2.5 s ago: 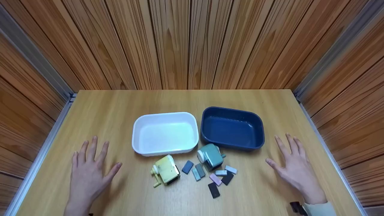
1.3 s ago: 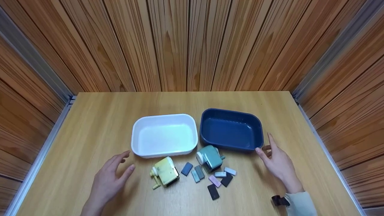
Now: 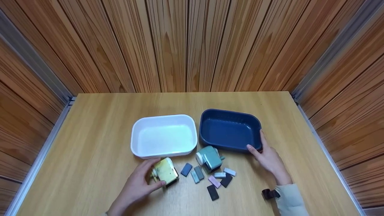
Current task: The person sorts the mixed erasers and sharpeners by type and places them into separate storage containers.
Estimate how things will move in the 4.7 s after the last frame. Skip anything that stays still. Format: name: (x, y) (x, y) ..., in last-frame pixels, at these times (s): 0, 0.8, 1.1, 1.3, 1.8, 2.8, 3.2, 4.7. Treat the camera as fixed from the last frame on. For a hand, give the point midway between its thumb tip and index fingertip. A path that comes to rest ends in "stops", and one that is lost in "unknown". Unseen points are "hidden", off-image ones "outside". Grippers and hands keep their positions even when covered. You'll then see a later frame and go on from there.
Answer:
yellow hand-crank pencil sharpener: (166, 171) (166, 172) (167, 172) (166, 172) (164, 172) (159, 165) (158, 154) (180, 130)
left hand: (167, 170) (171, 174) (171, 173) (170, 174) (168, 173) (163, 165) (162, 154) (184, 132)

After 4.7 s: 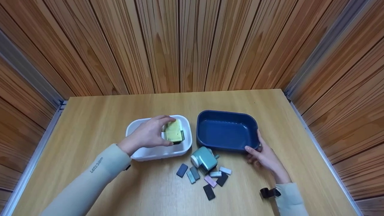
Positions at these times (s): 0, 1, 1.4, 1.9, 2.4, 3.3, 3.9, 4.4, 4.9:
yellow hand-crank pencil sharpener: (174, 131) (181, 134) (181, 138) (179, 139) (175, 139) stops
teal hand-crank pencil sharpener: (205, 158) (205, 158) (205, 158) (205, 158) (205, 158) (205, 158) (205, 158) (206, 164) (207, 167)
left hand: (178, 133) (186, 135) (185, 138) (183, 139) (182, 136) (199, 145) (208, 161) (208, 164) (207, 166)

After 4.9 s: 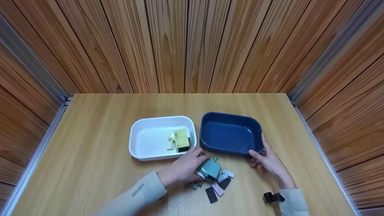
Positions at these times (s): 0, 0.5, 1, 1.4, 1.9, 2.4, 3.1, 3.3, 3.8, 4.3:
teal hand-crank pencil sharpener: (209, 169) (208, 170) (208, 169) (209, 170) (207, 167) (194, 155) (171, 137) (165, 133) (159, 130) (158, 130)
left hand: (209, 168) (210, 168) (210, 168) (211, 169) (209, 166) (198, 154) (174, 137) (167, 133) (161, 130) (161, 130)

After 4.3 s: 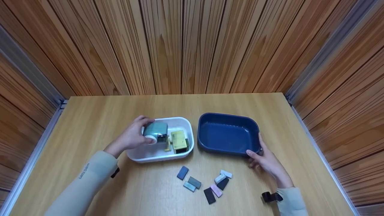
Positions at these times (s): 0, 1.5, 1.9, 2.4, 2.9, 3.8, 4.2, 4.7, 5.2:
teal hand-crank pencil sharpener: (155, 131) (153, 142) stops
left hand: (158, 131) (155, 142) (153, 138) (144, 132) (134, 135) (133, 147) (138, 150) stops
right hand: (256, 142) (256, 142) (257, 142) (256, 141) (256, 143) (256, 148) (253, 152) (248, 156) (240, 163)

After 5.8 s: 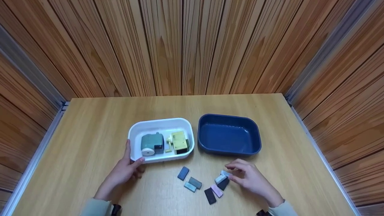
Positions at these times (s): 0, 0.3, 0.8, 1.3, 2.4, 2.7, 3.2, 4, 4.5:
small pale blue eraser: (220, 179) (220, 179) (220, 179) (221, 179) (223, 173) (223, 169) (225, 159) (222, 137) (218, 129)
right hand: (229, 172) (224, 175) (221, 177) (222, 180) (224, 173) (224, 169) (227, 160) (225, 139) (220, 130)

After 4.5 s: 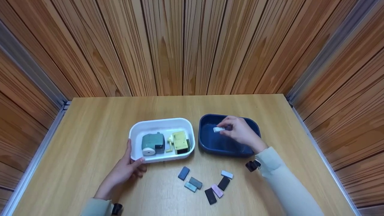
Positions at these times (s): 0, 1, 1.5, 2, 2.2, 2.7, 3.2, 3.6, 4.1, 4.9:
right hand: (221, 130) (218, 124) (220, 124) (222, 123) (222, 123) (223, 126) (223, 135) (226, 146) (232, 162) (230, 173)

